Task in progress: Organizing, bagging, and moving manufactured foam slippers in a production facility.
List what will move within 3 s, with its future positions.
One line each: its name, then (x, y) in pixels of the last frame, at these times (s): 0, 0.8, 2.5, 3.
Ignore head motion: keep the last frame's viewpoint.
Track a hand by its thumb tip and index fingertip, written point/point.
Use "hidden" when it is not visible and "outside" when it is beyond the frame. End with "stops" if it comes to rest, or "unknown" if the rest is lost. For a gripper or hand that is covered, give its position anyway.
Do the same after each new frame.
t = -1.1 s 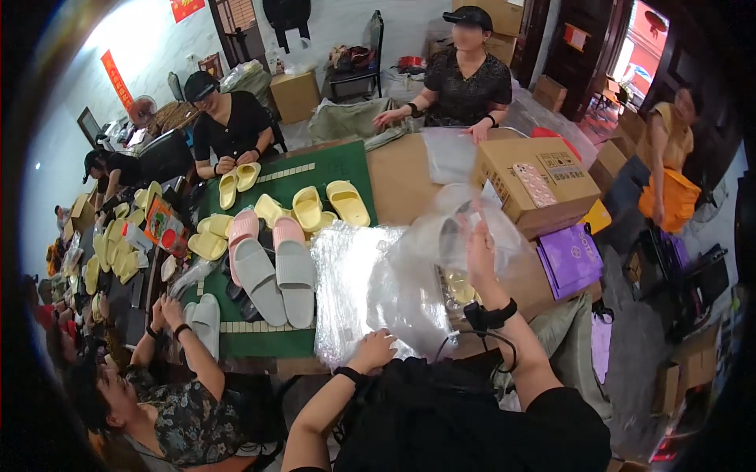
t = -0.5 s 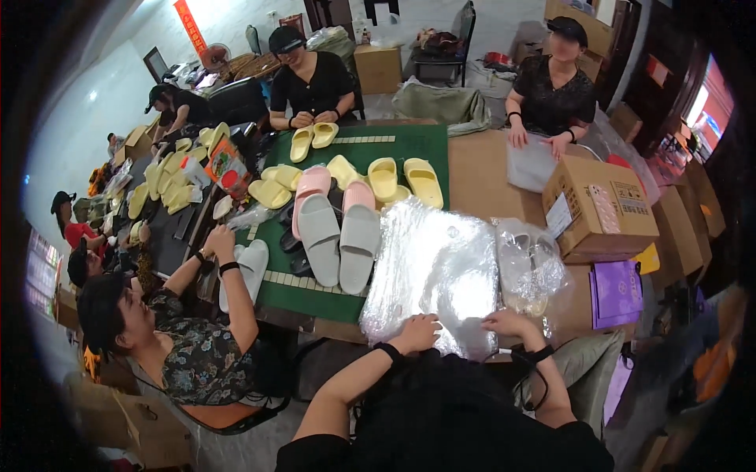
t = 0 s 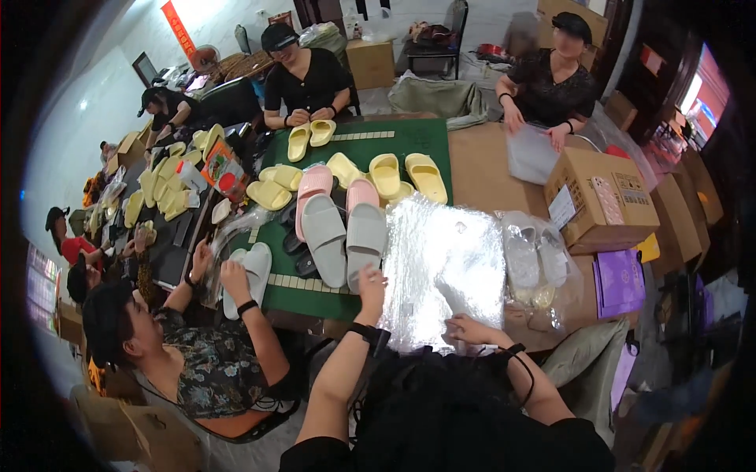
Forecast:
pair of grey foam slippers: (345, 241) (343, 213) (456, 258) (455, 265)
left hand: (381, 273)/(373, 264) (340, 210)/(358, 206) (428, 341)/(436, 328) (428, 342)/(432, 324)
right hand: (450, 336)/(447, 321) (441, 350)/(446, 329) (482, 268)/(486, 257) (578, 222)/(577, 215)

